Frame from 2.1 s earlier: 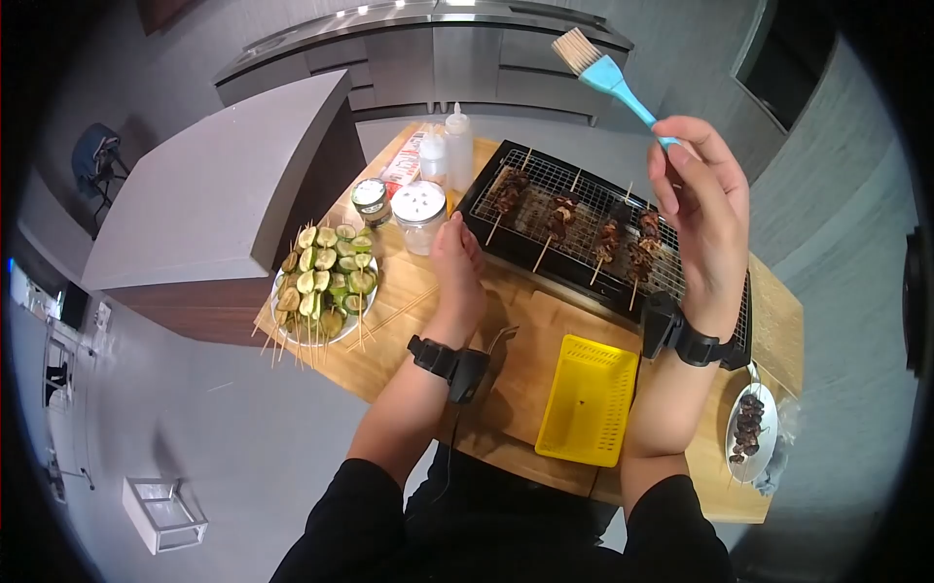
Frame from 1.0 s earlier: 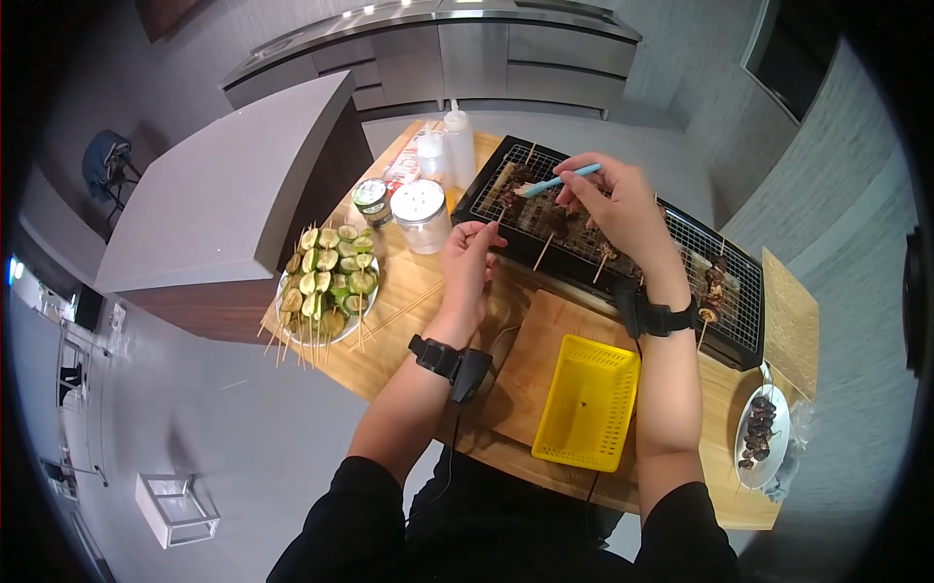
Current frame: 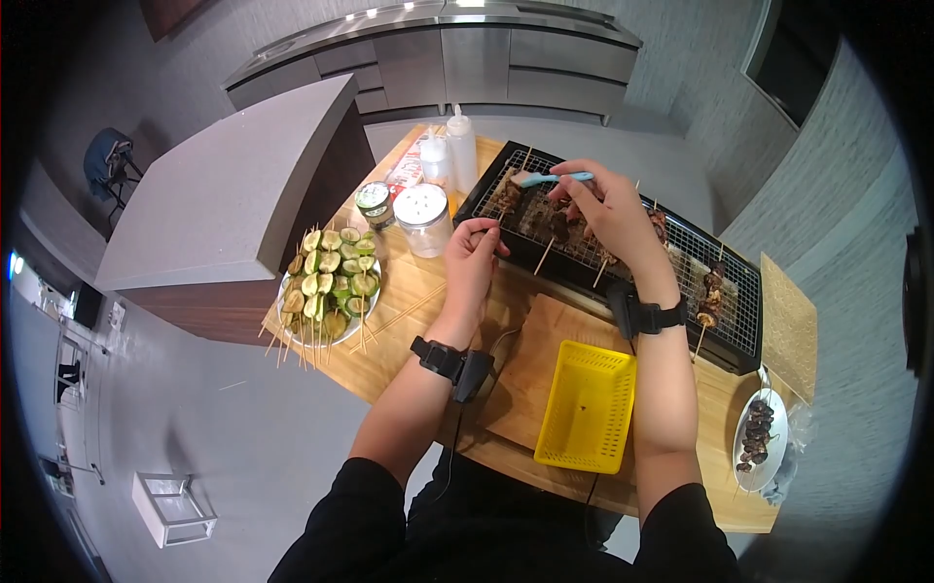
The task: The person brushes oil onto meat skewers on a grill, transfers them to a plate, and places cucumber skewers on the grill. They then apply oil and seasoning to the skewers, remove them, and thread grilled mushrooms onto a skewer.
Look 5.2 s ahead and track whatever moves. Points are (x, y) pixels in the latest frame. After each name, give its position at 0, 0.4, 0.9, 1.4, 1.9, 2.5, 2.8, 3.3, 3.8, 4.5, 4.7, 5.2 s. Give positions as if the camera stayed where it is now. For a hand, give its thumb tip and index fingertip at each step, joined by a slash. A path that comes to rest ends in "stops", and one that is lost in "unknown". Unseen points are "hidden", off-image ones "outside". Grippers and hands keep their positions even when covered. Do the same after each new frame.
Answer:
light blue basting brush: (552, 178) (557, 174) (557, 177) (546, 188) (565, 165) (559, 175) (545, 185) (541, 195) (551, 173) (599, 169) (607, 181) (593, 194)
left hand: (496, 226)/(498, 222) (499, 227)/(503, 222) (501, 229)/(507, 222) (499, 229)/(507, 223) (503, 230)/(512, 224) (500, 229)/(508, 223) (496, 228)/(504, 223) (495, 227)/(502, 223) (494, 228)/(493, 222) (491, 221)/(486, 255) (529, 239)/(512, 274) (549, 259)/(542, 259)
right hand: (564, 184)/(553, 176) (571, 176)/(562, 171) (570, 177)/(562, 173) (562, 182)/(553, 179) (581, 168)/(572, 164) (573, 175)/(564, 169) (561, 184)/(552, 178) (558, 185)/(548, 183) (568, 177)/(559, 168) (618, 158)/(615, 160) (620, 167)/(620, 170) (604, 180)/(606, 186)

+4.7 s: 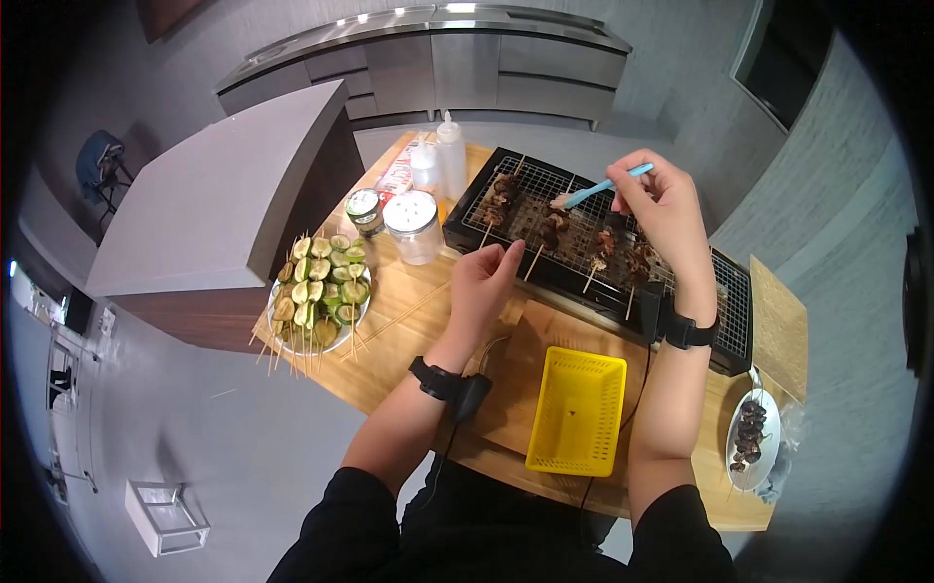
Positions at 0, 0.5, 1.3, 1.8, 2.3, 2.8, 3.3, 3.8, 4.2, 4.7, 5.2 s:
light blue basting brush: (597, 188) (583, 201) (587, 191) (594, 186) (585, 196) (592, 184) (581, 207) (577, 197) (583, 184) (580, 194) (575, 205)
left hand: (519, 246)/(502, 281) (539, 265)/(532, 266) (535, 267)/(535, 263) (535, 267)/(535, 263) (533, 266)/(535, 261) (526, 256)/(531, 250) (527, 259)/(535, 255) stops
right hand: (610, 174)/(610, 177) (594, 187)/(595, 193) (596, 179)/(598, 185) (604, 173)/(606, 179) (597, 177)/(595, 186) (612, 166)/(607, 173) (593, 181)/(591, 190) (589, 175)/(589, 185) (593, 174)/(592, 181) (591, 179)/(590, 187) (589, 186)/(586, 196)

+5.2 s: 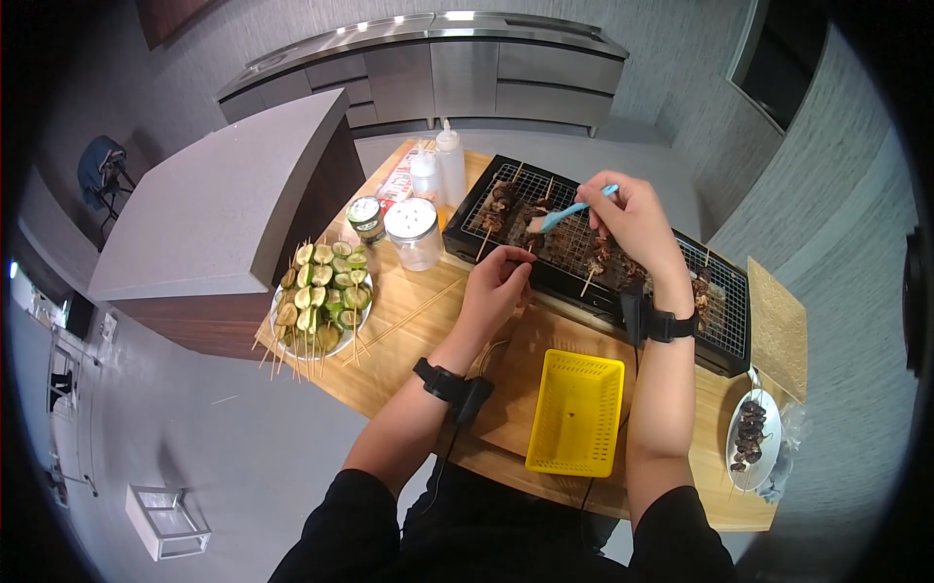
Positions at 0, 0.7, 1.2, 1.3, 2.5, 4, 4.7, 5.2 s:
light blue basting brush: (571, 210) (582, 194) (586, 194) (583, 199) (578, 199) (574, 207) (676, 220) (683, 228)
left hand: (529, 267)/(532, 260) (529, 267)/(531, 261) (529, 267)/(531, 261) (530, 267)/(532, 261) (529, 266)/(532, 260) (529, 266)/(532, 260) (548, 284)/(546, 307) (583, 304)/(581, 317)
right hand: (584, 191)/(581, 201) (594, 179)/(590, 190) (597, 179)/(594, 189) (595, 180)/(591, 190) (594, 178)/(589, 190) (591, 175)/(588, 196) (707, 200)/(695, 213) (711, 222)/(700, 226)

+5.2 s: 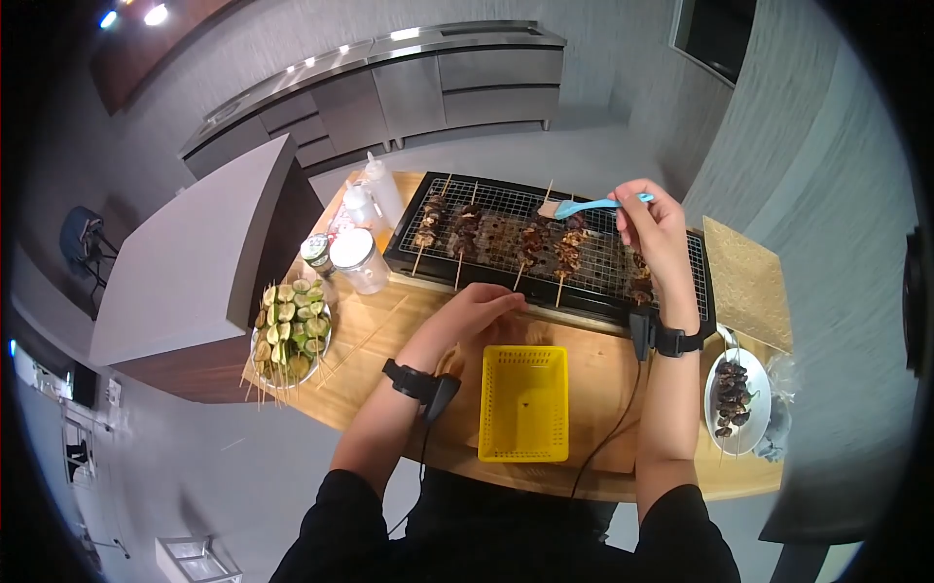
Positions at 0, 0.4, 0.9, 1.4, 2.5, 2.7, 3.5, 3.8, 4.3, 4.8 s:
light blue basting brush: (591, 204) (583, 207) (571, 215) (571, 231) (568, 210) (565, 211) (559, 203) (568, 209) (559, 235) (574, 209)
left hand: (518, 297)/(521, 310) (533, 281)/(539, 306) (525, 280)/(532, 298) (531, 285)/(533, 302) (527, 282)/(525, 300) (526, 281)/(525, 300) (521, 281)/(524, 300) stops
right hand: (619, 191)/(609, 197) (603, 201)/(597, 200) (590, 204)/(584, 204) (588, 211)/(583, 217) (581, 203)/(576, 205) (579, 202)/(575, 204) (577, 203)/(570, 202) (585, 200)/(578, 201) (581, 212)/(573, 219) (599, 192)/(589, 196)

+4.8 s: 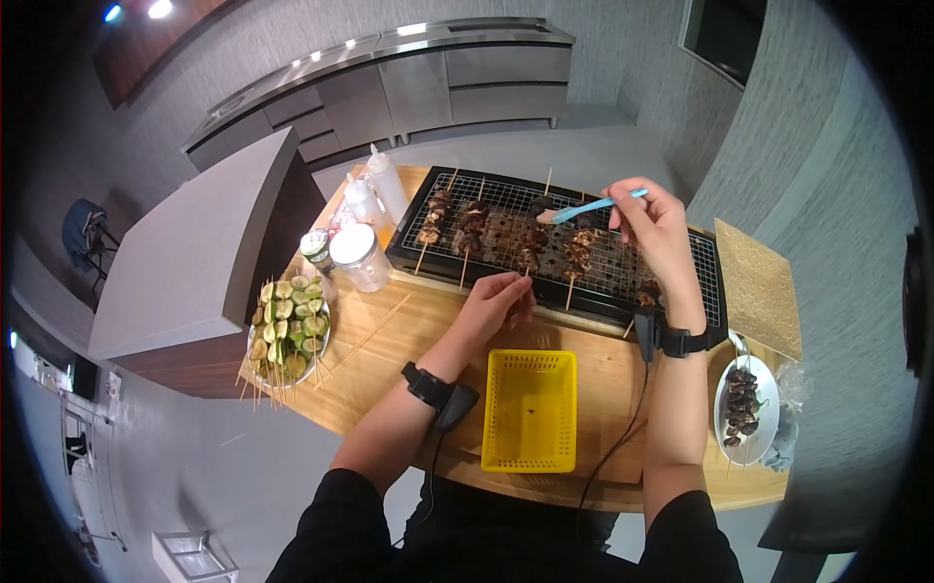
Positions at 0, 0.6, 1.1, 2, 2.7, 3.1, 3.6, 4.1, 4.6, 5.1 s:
light blue basting brush: (588, 207) (584, 208) (584, 208) (573, 231) (632, 214) (651, 224) (632, 235) (626, 234) (622, 208) (620, 200)
left hand: (528, 278)/(529, 301) (524, 276)/(533, 304) (529, 278)/(537, 308) (531, 280)/(532, 309) (530, 282)/(516, 322) (573, 302)/(562, 309) (583, 297)/(580, 300) stops
right hand: (615, 190)/(604, 194) (604, 198)/(598, 200) (602, 198)/(597, 201) (595, 214)/(588, 220) (659, 189)/(652, 206) (671, 196)/(663, 213) (650, 204)/(645, 222) (649, 205)/(645, 222) (640, 203)/(633, 198) (635, 195)/(630, 193)

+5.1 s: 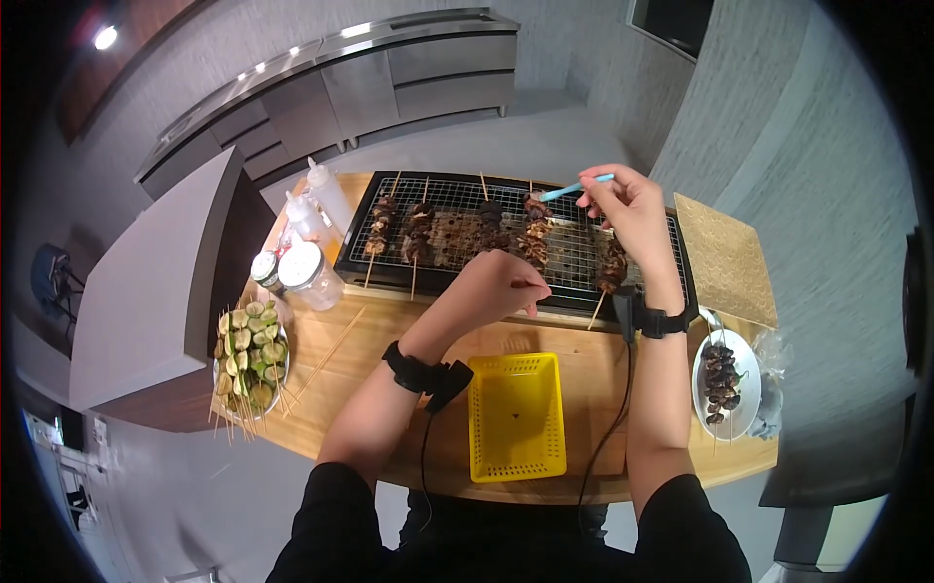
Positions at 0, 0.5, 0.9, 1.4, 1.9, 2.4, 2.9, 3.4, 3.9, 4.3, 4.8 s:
light blue basting brush: (571, 188) (577, 186) (588, 180) (602, 179) (620, 200) (662, 222) (647, 243) (652, 244) (650, 241) (632, 250) (661, 244)
meat skewer: (534, 232) (535, 229) (554, 229) (562, 229) (583, 246) (591, 240) (575, 245) (569, 236) (561, 234) (565, 245) (577, 249)
left hand: (544, 291)/(542, 296) (540, 280)/(549, 283) (543, 276)/(551, 275) (546, 275)/(555, 275) (558, 292)/(570, 298) (572, 302)/(582, 300) (579, 316)/(585, 314) (576, 316)/(583, 315) (571, 315)/(579, 314) (575, 316)/(583, 313) (588, 318)/(591, 318)
right hand: (587, 181)/(582, 180) (595, 177)/(588, 175) (610, 171)/(602, 168) (627, 168)/(618, 165) (649, 192)/(641, 189) (689, 214)/(682, 211) (664, 232)/(655, 230) (672, 232)/(662, 231) (670, 236)/(659, 234) (651, 240)/(643, 239) (679, 231)/(670, 230)

